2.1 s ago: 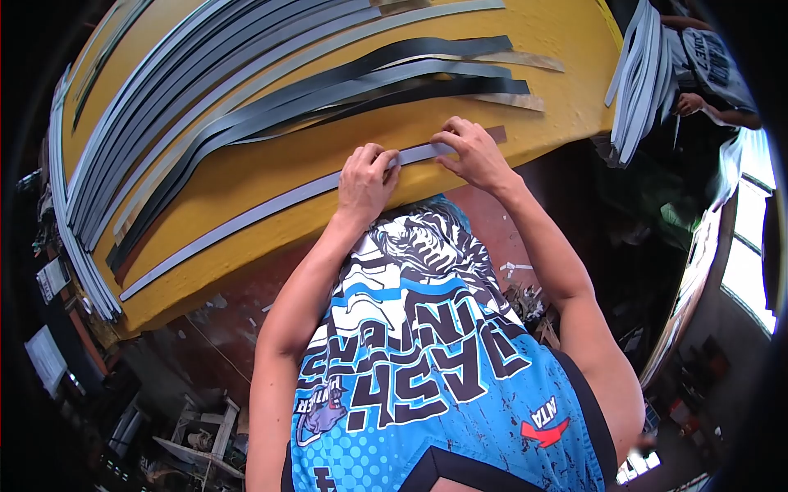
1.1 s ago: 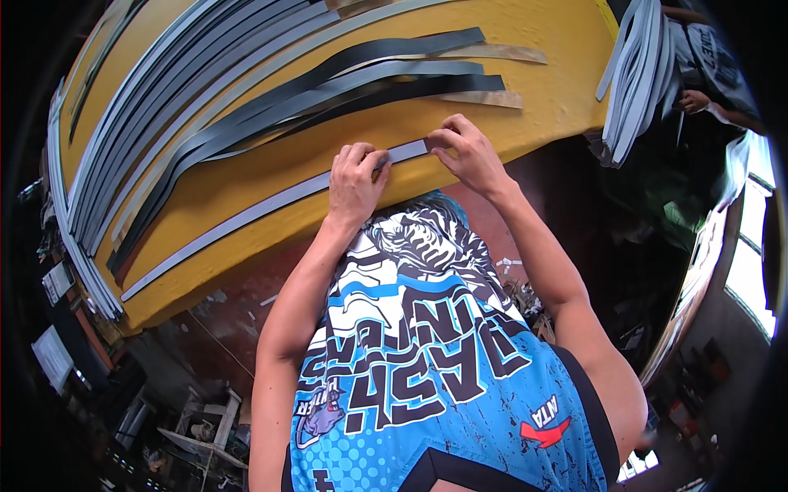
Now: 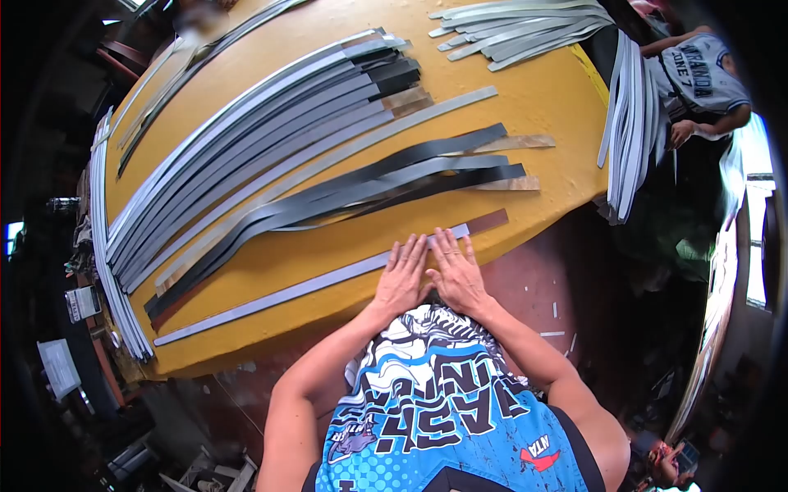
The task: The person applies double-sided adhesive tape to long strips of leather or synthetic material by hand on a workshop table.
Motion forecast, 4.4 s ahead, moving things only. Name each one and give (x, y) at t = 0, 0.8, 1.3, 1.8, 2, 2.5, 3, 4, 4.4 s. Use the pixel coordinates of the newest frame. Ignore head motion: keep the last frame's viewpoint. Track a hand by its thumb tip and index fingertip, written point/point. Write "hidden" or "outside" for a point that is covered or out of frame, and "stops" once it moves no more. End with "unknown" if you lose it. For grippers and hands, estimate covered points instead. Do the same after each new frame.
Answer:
left hand: (432, 284)/(422, 246) (357, 309)/(344, 270) (394, 312)/(387, 272) (396, 302)/(379, 266) (385, 305)/(369, 271) (369, 302)/(349, 269) (247, 329)/(222, 312) (170, 340)/(160, 337) (168, 329)/(155, 328)
right hand: (431, 272)/(435, 240) (371, 236)/(376, 217) (409, 285)/(424, 263) (441, 263)/(461, 237) (436, 263)/(457, 238) unknown

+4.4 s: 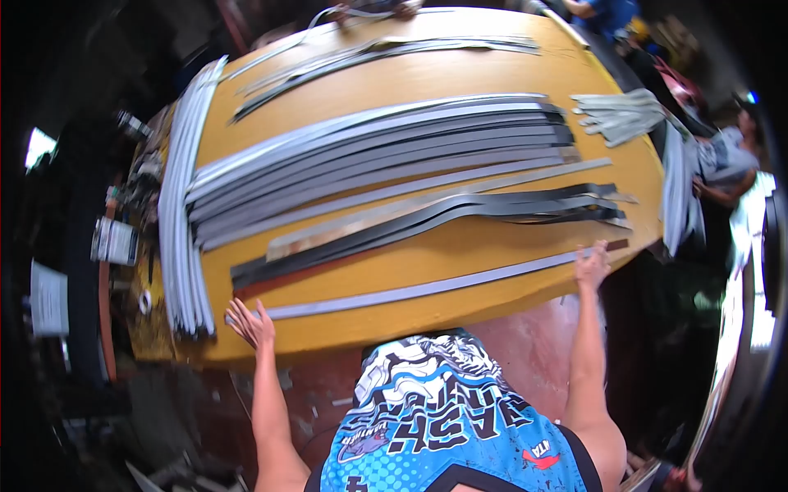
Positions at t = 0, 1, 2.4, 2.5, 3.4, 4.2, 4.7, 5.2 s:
light gray strip with brown backing: (437, 287) (437, 287) (428, 290) (423, 292) (396, 220) (393, 197) (380, 172) (380, 172)
left hand: (261, 304)/(238, 299) (478, 315)/(482, 280) (243, 312)/(229, 311) (239, 311)/(227, 309) (166, 259)/(167, 259) (247, 238)/(221, 234) (256, 288)/(239, 288) (258, 269)/(247, 273)
right hand: (577, 248)/(598, 241) (508, 288)/(526, 266) (591, 239)/(598, 247) (593, 237)/(597, 246) (627, 169)/(625, 170) (533, 157)/(550, 151) (495, 254)/(498, 250) (425, 271)/(428, 266)

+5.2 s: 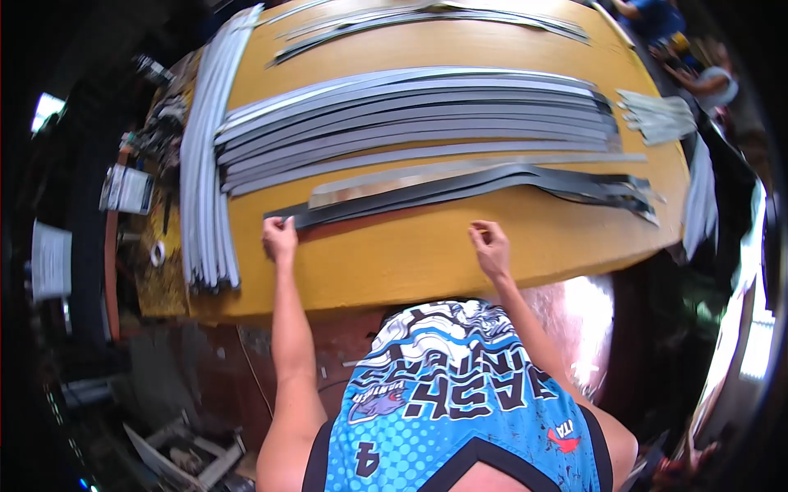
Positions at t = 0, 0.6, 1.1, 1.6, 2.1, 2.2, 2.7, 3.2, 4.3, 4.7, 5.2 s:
long black leather strip: (456, 184) (539, 127) (517, 221) (518, 272) (452, 274) (432, 268) (452, 269) (468, 261) (484, 258) (453, 242) (466, 241)
left hand: (291, 216)/(278, 219) (172, 110)/(171, 86) (173, 245)/(188, 239) (316, 149)/(335, 153) (213, 216)/(223, 196) (194, 239)/(202, 214) (226, 251)/(239, 248) (263, 246)/(267, 234) (238, 253)/(239, 260) (292, 254)/(271, 255) (333, 261)/(305, 258)
right hand: (469, 230)/(471, 226) (577, 136)/(553, 117) (680, 205)/(675, 209) (665, 296)/(664, 265) (682, 281)/(672, 250) (686, 275)/(673, 236) (684, 245)/(680, 213) (685, 254)/(682, 239) (654, 238)/(654, 243) (606, 239)/(618, 242) (613, 232)/(626, 240)

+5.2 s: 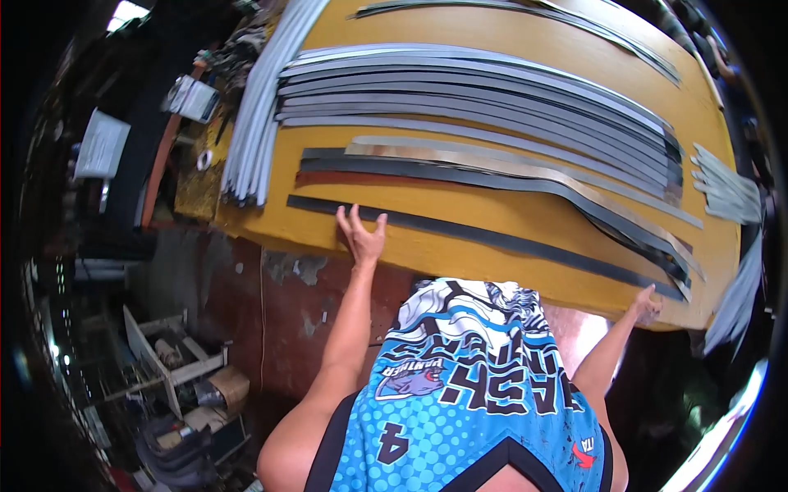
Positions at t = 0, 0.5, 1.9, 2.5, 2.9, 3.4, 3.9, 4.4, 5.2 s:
long light gray strip: (529, 160) (529, 160) (522, 177) (512, 161) (533, 132) (480, 237) (501, 260) (503, 272) (517, 273)
left hand: (382, 216)/(355, 204) (402, 193)/(394, 185) (578, 248)/(577, 245) (618, 253)/(614, 249) (589, 121)/(605, 120) (259, 184)/(279, 175) (399, 209)/(376, 226) (386, 210)/(381, 214) (342, 227)/(349, 227)
right hand: (651, 284)/(661, 296) (639, 295)/(637, 296) (689, 224)/(692, 225) (681, 210)/(682, 203) (701, 267)/(708, 254) (674, 303)/(671, 304) (661, 291)/(660, 287) (660, 296)/(664, 291) (359, 243)/(362, 227)

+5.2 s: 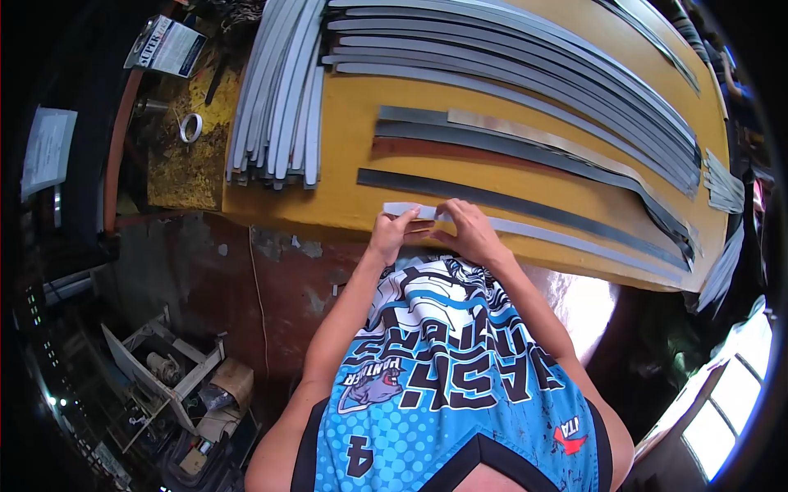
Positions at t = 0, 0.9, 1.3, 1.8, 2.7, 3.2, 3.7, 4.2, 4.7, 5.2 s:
long light gray strip: (542, 234) (495, 220) (494, 213) (489, 205) (492, 203) (492, 203) (493, 203) (490, 203) (493, 204) (496, 205)
left hand: (415, 208)/(420, 207) (353, 182)/(356, 153) (350, 177)/(346, 147) (353, 179)/(347, 145) (352, 177)/(345, 144) (352, 178)/(347, 145) (352, 178)/(346, 145) (359, 175)/(349, 147) (363, 174)/(354, 149) (365, 175)/(365, 160)
right hand: (441, 230)/(445, 211) (397, 200)/(398, 185) (399, 193)/(400, 177) (400, 191)/(399, 174) (403, 189)/(400, 175) (403, 188)/(401, 175) (403, 188)/(402, 174) (403, 189)/(402, 175) (403, 188)/(401, 175) (414, 191)/(418, 177)

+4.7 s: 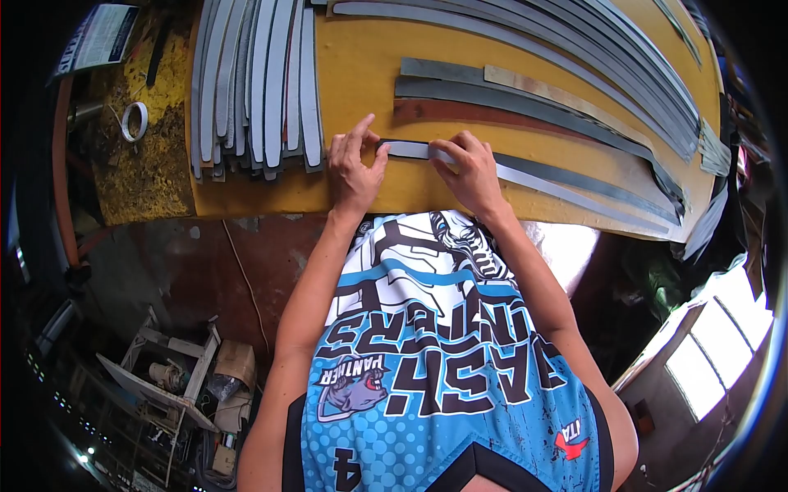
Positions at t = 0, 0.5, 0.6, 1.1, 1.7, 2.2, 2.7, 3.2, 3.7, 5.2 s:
long light gray strip: (548, 188) (551, 190) (553, 190) (557, 189) (555, 188) (554, 188) (557, 191) (562, 193) (575, 186) (587, 188)
left hand: (384, 147)/(372, 117) (387, 148)/(388, 130) (386, 149)/(390, 137) (388, 150)/(394, 142) (390, 150)/(395, 143) unknown
right hand: (436, 161)/(434, 147) (452, 166)/(457, 150) (466, 170)/(471, 154) (489, 171)/(492, 157) (489, 167)/(492, 155) (490, 168)/(490, 155) (489, 167)/(489, 153) (492, 169)/(494, 153) (549, 184)/(552, 173) (544, 177)/(546, 168)

